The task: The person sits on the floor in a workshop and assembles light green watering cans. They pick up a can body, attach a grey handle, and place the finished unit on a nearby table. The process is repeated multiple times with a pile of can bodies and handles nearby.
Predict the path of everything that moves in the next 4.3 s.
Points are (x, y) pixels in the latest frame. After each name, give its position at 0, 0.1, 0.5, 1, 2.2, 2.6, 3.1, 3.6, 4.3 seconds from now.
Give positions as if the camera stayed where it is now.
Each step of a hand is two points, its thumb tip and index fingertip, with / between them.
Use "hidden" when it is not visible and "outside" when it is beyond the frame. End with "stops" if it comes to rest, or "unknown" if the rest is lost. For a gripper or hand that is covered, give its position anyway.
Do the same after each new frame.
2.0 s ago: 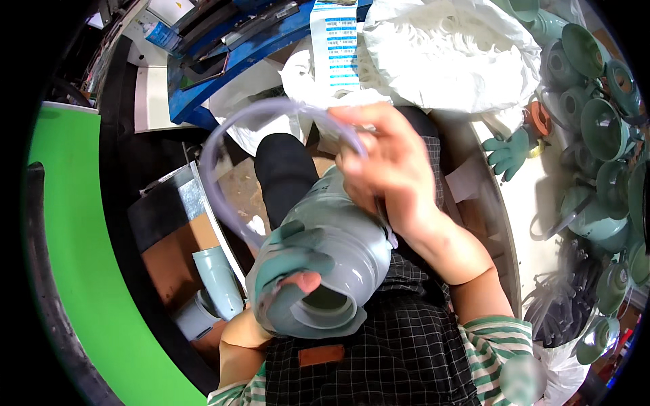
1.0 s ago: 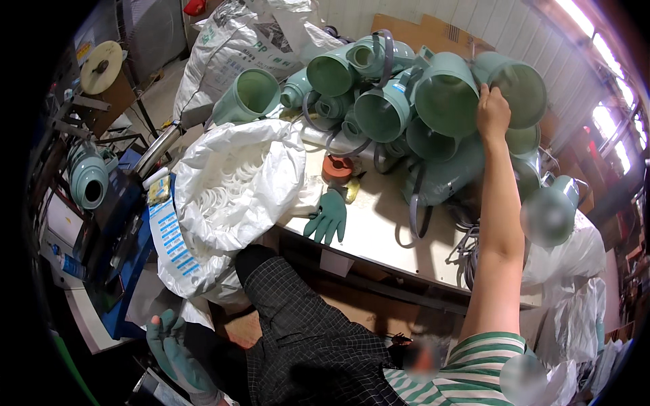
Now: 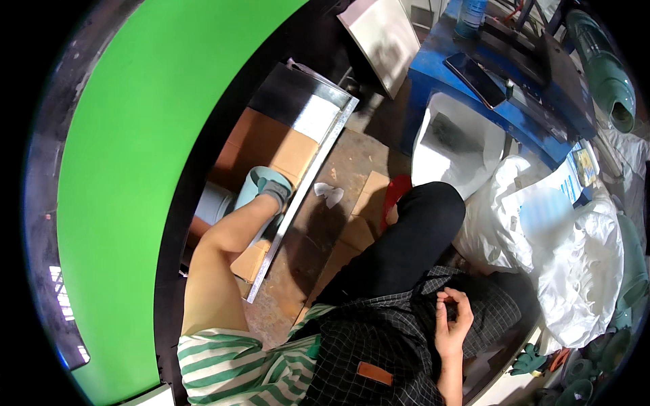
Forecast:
light green can body: (259, 193) (253, 182) (493, 307) (481, 318) (494, 218) (464, 312) (469, 305) (464, 292) (465, 277)
white plastic ring: hidden hidden hidden hidden hidden (581, 289) (524, 310) (486, 307) hidden
left hand: (286, 196)/(287, 187) (285, 191)/(285, 183) (424, 242)/(435, 216) (461, 364)/(495, 357) (473, 292)/(520, 249) (443, 369)/(497, 339) (460, 341)/(504, 332) (450, 328)/(468, 314) (482, 291)/(485, 285)
right hand: (440, 301)/(446, 290) (438, 299)/(442, 291) (527, 389)/(548, 325) (464, 338)/(498, 326) (483, 261)/(522, 240) (579, 288)/(585, 285) (536, 308)/(541, 292) (469, 345)/(492, 333) (453, 327)/(470, 324)

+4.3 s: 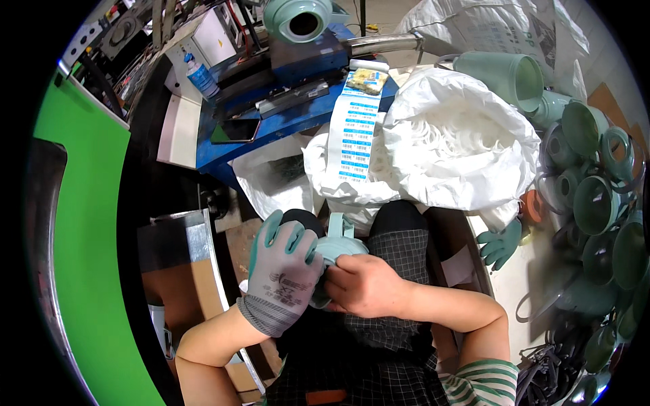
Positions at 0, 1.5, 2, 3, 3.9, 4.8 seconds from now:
light green can body: (335, 259) (348, 285) (348, 285) (368, 275) (362, 278) (282, 30)
light green can body: (299, 17) (299, 17) (299, 17) (299, 17) (299, 17) (299, 302)
strip of blue and white labels: (357, 127) (355, 145) (356, 133) stops
small barcode sticker: hidden hidden hidden (364, 271) (356, 216) hidden
left hand: (311, 264)/(309, 258) (339, 175)/(329, 163) (354, 117)/(350, 103) (352, 286)/(352, 274) (313, 252)/(295, 225) (295, 322)/(287, 316)
right hand: (336, 303)/(343, 290) (358, 158)/(357, 158) (364, 126)/(367, 117) (413, 355)/(433, 301) (425, 345)/(431, 298) (360, 55)/(384, 34)

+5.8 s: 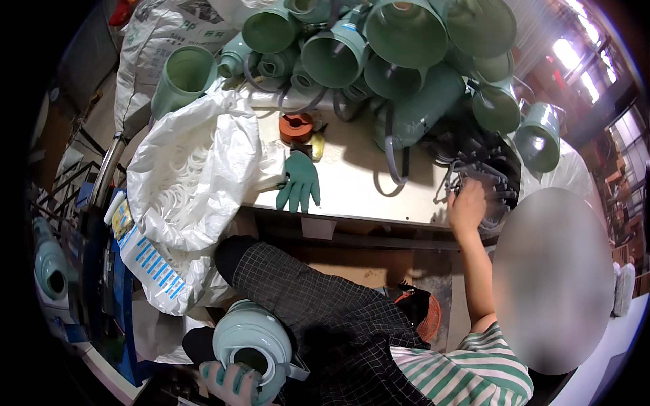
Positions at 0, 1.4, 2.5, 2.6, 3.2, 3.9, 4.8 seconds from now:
light green can body: (252, 345) (254, 349) (271, 332) (271, 333) (240, 351) (232, 390) (160, 146)
grey curved handle: hidden (471, 157) (162, 305) (161, 306) (268, 361) (162, 317) hidden
left hand: (271, 370)/(257, 373) (190, 332)/(165, 303) (177, 326)/(189, 329) (177, 325)/(189, 330) (236, 381)/(229, 360) outside/(165, 395) (148, 398)/(102, 375)
right hand: (456, 192)/(464, 185) (418, 174)/(425, 182) (289, 353)/(240, 303) (291, 355)/(241, 306) (304, 376)/(240, 344) (211, 320)/(195, 301) (254, 129)/(228, 129)

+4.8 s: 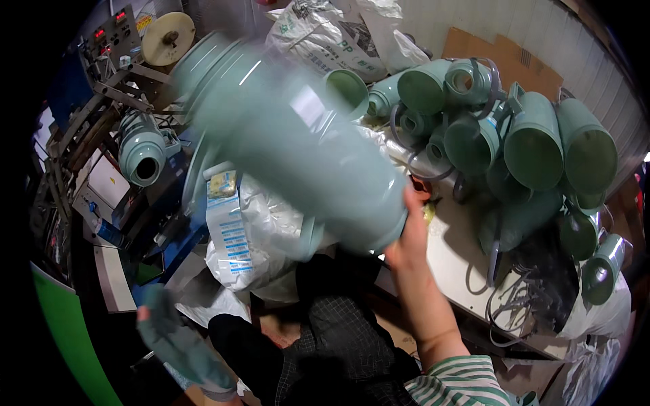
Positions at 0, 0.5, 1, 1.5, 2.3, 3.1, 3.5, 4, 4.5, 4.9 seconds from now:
light green can body: (295, 147) (398, 48) stops
light green can body: outside outside outside outside (270, 351) (267, 359) (183, 323) (264, 354) (271, 339) (246, 320)
white plastic ring: hidden hidden hidden hidden hidden hidden hidden (305, 228) (262, 232) hidden
left hand: (188, 353)/(138, 303) (206, 341)/(184, 328) outside outside (284, 362)/(246, 333) (295, 383)/(285, 371) (223, 348)/(169, 337) (296, 386)/(247, 349) (282, 355)/(243, 329) (255, 347)/(239, 339)
right hand: (398, 186)/(373, 172) (280, 195)/(276, 197) (295, 356)/(291, 355) (294, 348)/(292, 348) (273, 363)/(267, 322) (276, 377)/(253, 353) (204, 344)/(176, 324) (295, 228)/(298, 226) (264, 239)/(265, 235) (261, 363)/(255, 342)

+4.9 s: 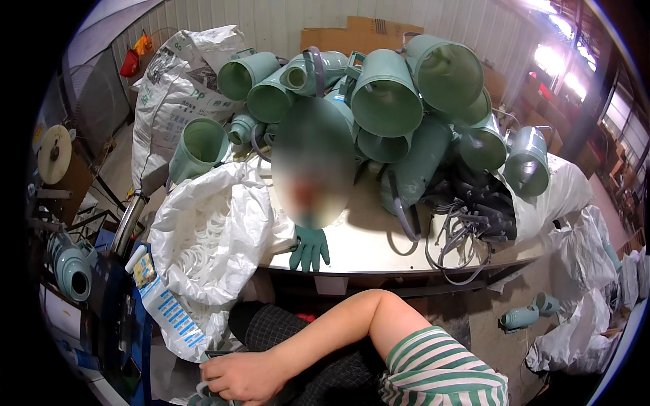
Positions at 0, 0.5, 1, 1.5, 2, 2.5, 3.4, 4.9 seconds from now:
light green can body: (71, 267) (71, 267) (71, 267) (71, 267) (71, 267) (71, 267) hidden outside
light green can body: (218, 381) (237, 382) (249, 389) (263, 389) (263, 389) (270, 389) (260, 381) (57, 303)
left hand: (238, 399)/(221, 399) outside outside (170, 324)/(159, 318) (165, 300)/(160, 299) (240, 380)/(238, 379) (235, 402)/(234, 402) outside
right hand: outside/(231, 394) outside outside (174, 298)/(173, 288) (177, 296)/(177, 297) (284, 342)/(288, 350) (360, 369)/(318, 334) (79, 267)/(87, 254)

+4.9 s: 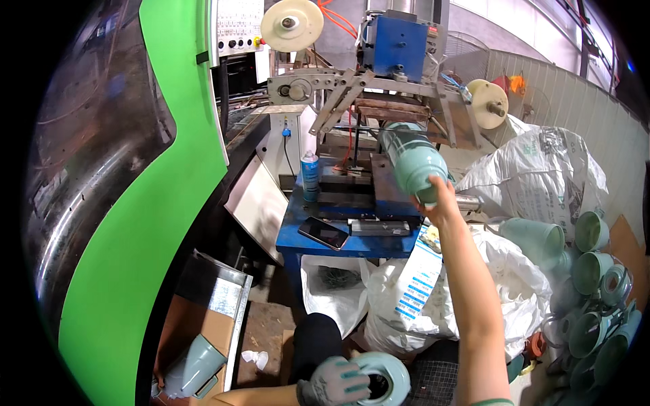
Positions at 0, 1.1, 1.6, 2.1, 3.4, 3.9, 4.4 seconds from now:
light green can body: (378, 380) (417, 392) (410, 390) (408, 388) (419, 387) (414, 391) (413, 388)
light green can body: (414, 160) (435, 204) (435, 204) (435, 204) hidden hidden hidden
grey curved handle: hidden hidden (545, 401) (545, 340) (417, 304) (489, 358) (418, 319)
left hand: (356, 400)/(364, 393) (382, 400)/(386, 394) (372, 405)/(376, 394) outside/(376, 402) (403, 324)/(404, 340) (424, 382)/(430, 366) (374, 393)/(379, 375)
right hand: (435, 177)/(438, 177) outside (525, 396)/(531, 403) (509, 365)/(515, 365) outside/(466, 382) outside/(455, 383) (437, 356)/(434, 329)

